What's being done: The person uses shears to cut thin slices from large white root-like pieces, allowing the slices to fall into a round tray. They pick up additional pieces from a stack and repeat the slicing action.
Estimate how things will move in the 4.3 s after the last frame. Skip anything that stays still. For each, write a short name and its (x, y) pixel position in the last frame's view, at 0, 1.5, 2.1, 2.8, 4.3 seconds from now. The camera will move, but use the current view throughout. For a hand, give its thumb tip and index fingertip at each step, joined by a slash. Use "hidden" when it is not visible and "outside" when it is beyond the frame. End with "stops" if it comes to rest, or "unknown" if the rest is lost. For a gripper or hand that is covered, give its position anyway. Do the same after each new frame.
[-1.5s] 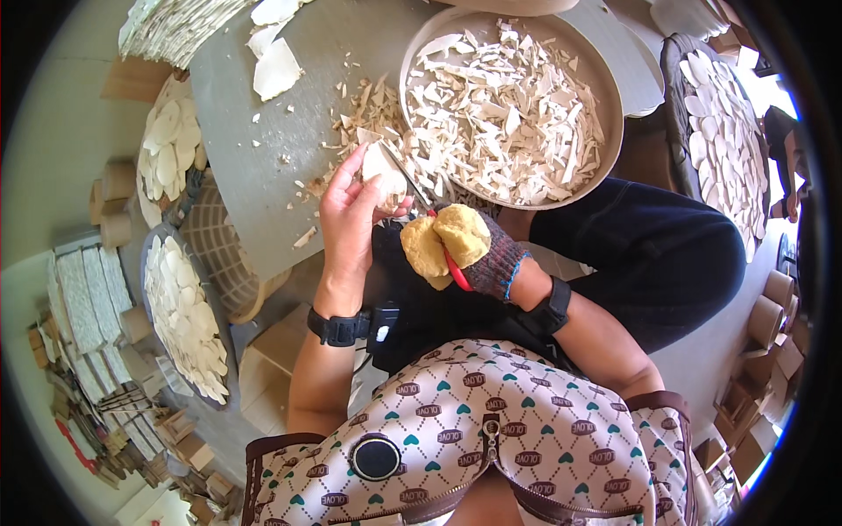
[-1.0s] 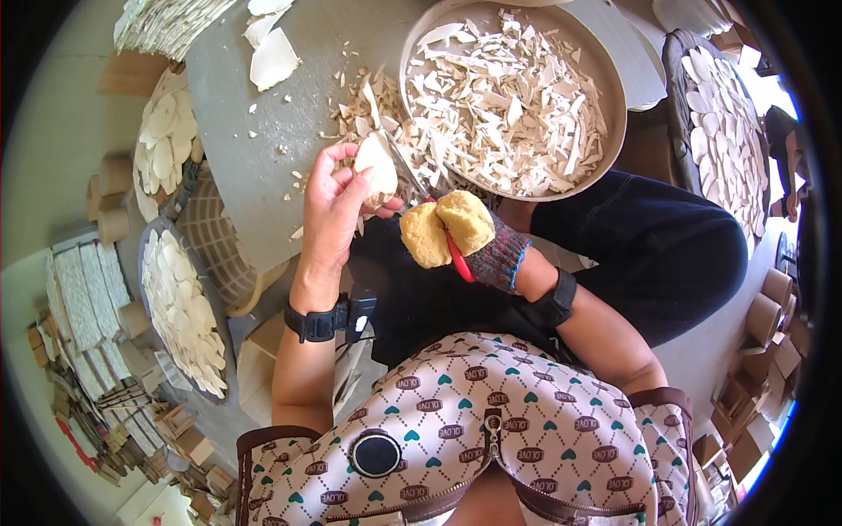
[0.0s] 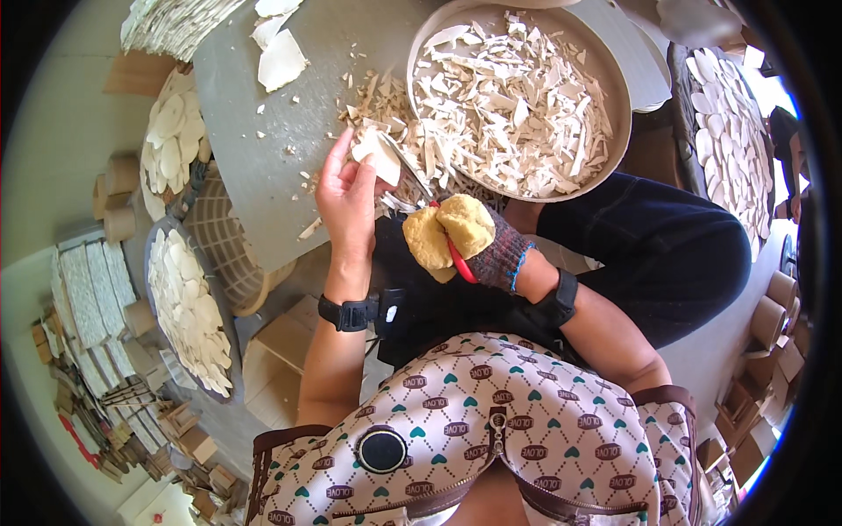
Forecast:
red-handled shears with yellow padding: (434, 205) (424, 244) (443, 221) (446, 213) (427, 240)
small white root chip: hidden (373, 133) (358, 121) (393, 147) hidden
left hand: (373, 158)/(356, 133) (215, 213)/(208, 201) (348, 122)/(348, 116) (381, 158)/(380, 147) (298, 76)/(268, 85)
right hand: (431, 257)/(423, 232) (433, 280)/(424, 254) (460, 240)/(442, 247) (441, 263)/(431, 238) (437, 269)/(422, 244)

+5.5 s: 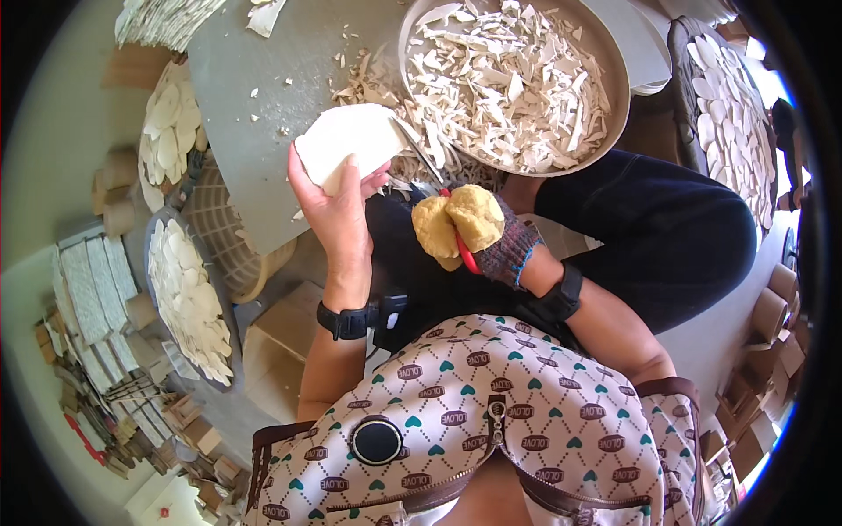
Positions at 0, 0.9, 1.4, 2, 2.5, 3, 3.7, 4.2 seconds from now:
red-handled shears with yellow padding: (445, 192) (433, 178) (437, 178) (437, 180) (441, 177) (440, 176) (443, 181) (446, 185)
squarish white root slice: (349, 145) (353, 138) (361, 139) (368, 156) (372, 148) (374, 156) (370, 147) (370, 155)
left hand: (348, 159)/(305, 140) (351, 153)/(304, 127) (357, 150)/(328, 115) (358, 157)/(338, 115) (368, 163)/(346, 130) (365, 170)/(345, 130) (360, 156)/(338, 132) (358, 160)/(346, 134)
right hand: (436, 225)/(427, 213) (426, 207)/(414, 203) (431, 220)/(421, 207) (429, 210)/(418, 200) (435, 222)/(423, 202) (436, 215)/(424, 204) (438, 223)/(424, 210) (442, 216)/(427, 211)

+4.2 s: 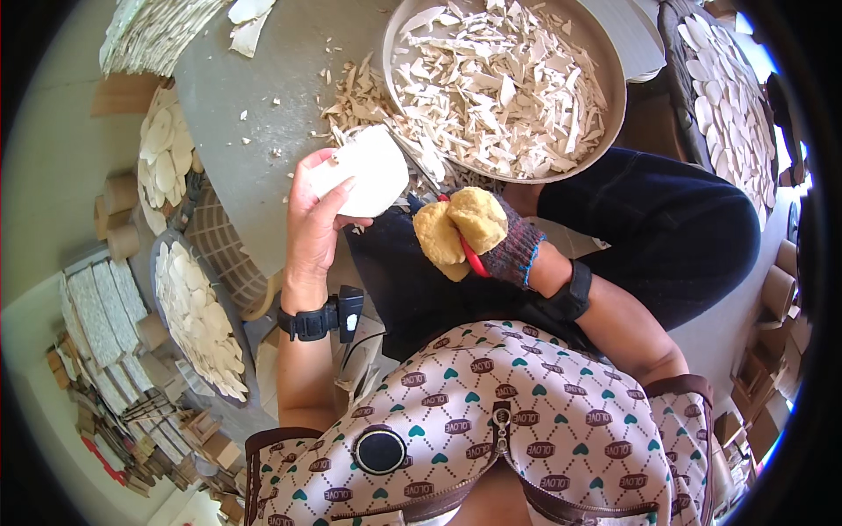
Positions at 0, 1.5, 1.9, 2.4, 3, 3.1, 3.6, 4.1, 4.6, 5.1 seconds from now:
red-handled shears with yellow padding: (442, 197) (415, 223) (398, 219) (443, 214) (426, 194) (429, 194) (413, 191) (406, 194) (408, 195) (421, 196)
triangular white root slice: (247, 36) (247, 36) (248, 23) (238, 48) (317, 151) (325, 151) (315, 146) (315, 158) (327, 173) (342, 185)
left hand: (351, 180)/(337, 153) (254, 58)/(236, 53) (244, 50)/(229, 45) (270, 93)/(278, 85) (349, 167)/(318, 142) (352, 168)/(320, 143) (338, 160)/(313, 131) (336, 174)/(317, 144) (344, 187)/(327, 152) (354, 191)/(347, 152)
right hand: (440, 229)/(426, 225) (434, 244)/(434, 247) (416, 248)/(420, 244) (453, 241)/(444, 230) (461, 197)/(427, 191) (456, 205)/(422, 201) (413, 236)/(401, 214) (404, 242)/(395, 220) (409, 248)/(400, 227) (416, 223)/(404, 215)

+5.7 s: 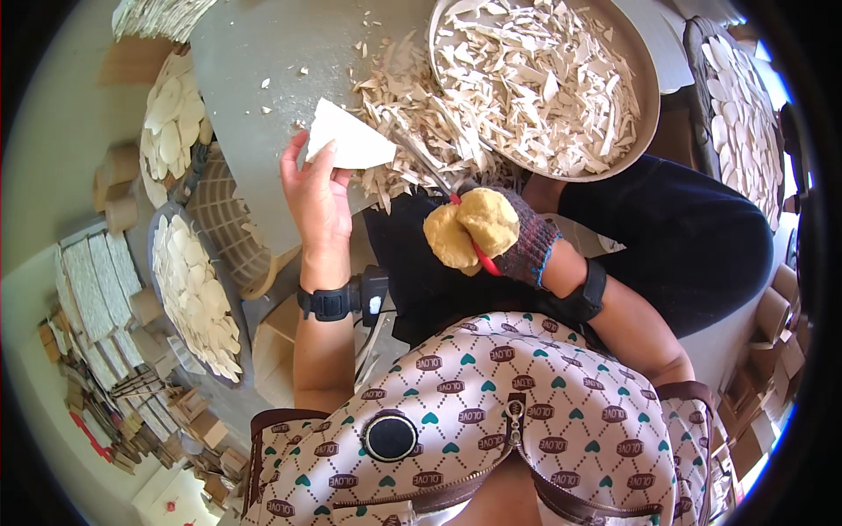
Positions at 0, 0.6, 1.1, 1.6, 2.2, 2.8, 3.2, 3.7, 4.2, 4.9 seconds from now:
red-handled shears with yellow padding: (454, 199) (452, 194) (456, 193) (465, 193) (475, 185) (529, 270) (534, 225) (518, 214) (506, 221) (474, 244)
triangular white root slice: (345, 138) (369, 147) (387, 152) (386, 157) (377, 139) hidden hidden hidden hidden hidden
large broad white root slice: outside outside outside outside outside outside outside outside (316, 58) (315, 71)
left hand: (332, 145)/(306, 131) (355, 147)/(343, 124) (373, 147)/(371, 122) (364, 150)/(368, 128) (355, 133)/(354, 114) (658, 133)/(674, 61) outside outside (274, 99)/(270, 99) (355, 110)/(330, 50)
right hand: (449, 226)/(449, 222) (451, 234)/(441, 226) (459, 243)/(447, 222) (469, 236)/(463, 214) (483, 224)/(464, 209) (515, 293)/(490, 263) (529, 227)/(501, 216) (512, 202)/(487, 208) (503, 223)/(487, 221) (481, 273)/(471, 236)

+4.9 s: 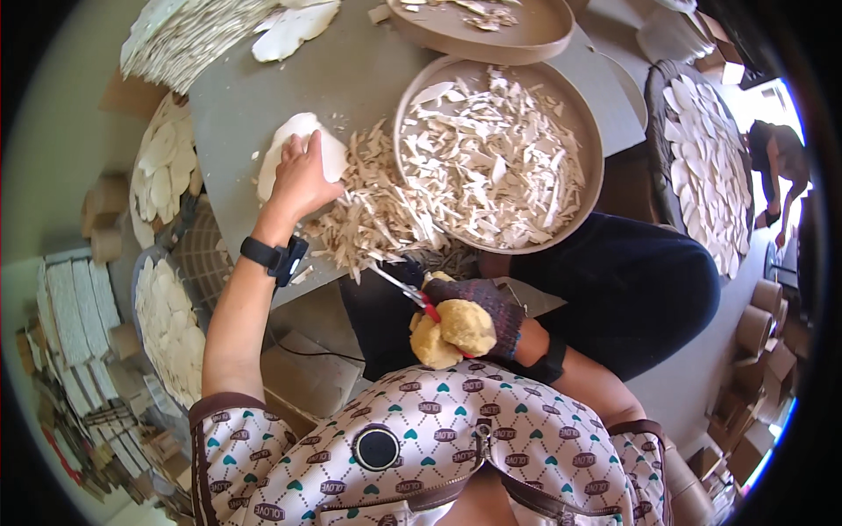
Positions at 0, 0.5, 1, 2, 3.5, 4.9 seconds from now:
red-handled shears with yellow padding: (430, 309) (429, 312) (453, 269) (427, 252) (425, 254) (433, 279)
large broad white root slice: (301, 151) (231, 126) (332, 215) (357, 254) (333, 208) (327, 252)
left hand: (334, 185)/(315, 128) (221, 125)/(220, 125) (297, 247)/(284, 218) (352, 285)/(305, 251) (338, 239)/(315, 213) (292, 242)/(297, 249)
right hand: (436, 334)/(428, 302) (442, 323)/(428, 302) (459, 289)/(445, 288) (418, 297)/(409, 278) (419, 287)/(408, 269) (466, 285)/(435, 278)

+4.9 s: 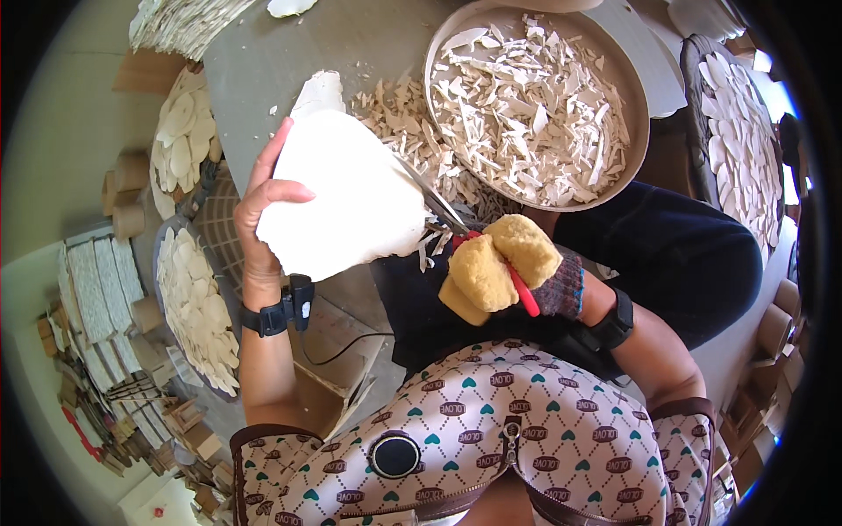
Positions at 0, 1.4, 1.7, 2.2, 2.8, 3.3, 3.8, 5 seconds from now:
red-handled shears with yellow padding: (467, 237) (466, 203) (461, 202) (456, 212) (457, 213) (455, 213) (461, 217) (463, 241)
large broad white root slice: (342, 193) (371, 176) (370, 187) (364, 179) (370, 188) (373, 196) (379, 214) (299, 192)
left hand: (307, 195)/(313, 202) (381, 220)/(338, 185) (364, 228)/(330, 187) (340, 214)/(303, 184) (355, 221)/(320, 185) (353, 227)/(324, 185) (354, 229)/(333, 175) (265, 186)/(268, 166)
right hand: (505, 244)/(469, 237) (458, 234)/(442, 225) (450, 238)/(442, 223) (453, 262)/(441, 237) (455, 274)/(446, 241) (453, 249)/(446, 237) (456, 245)/(444, 238) (470, 269)/(463, 265)

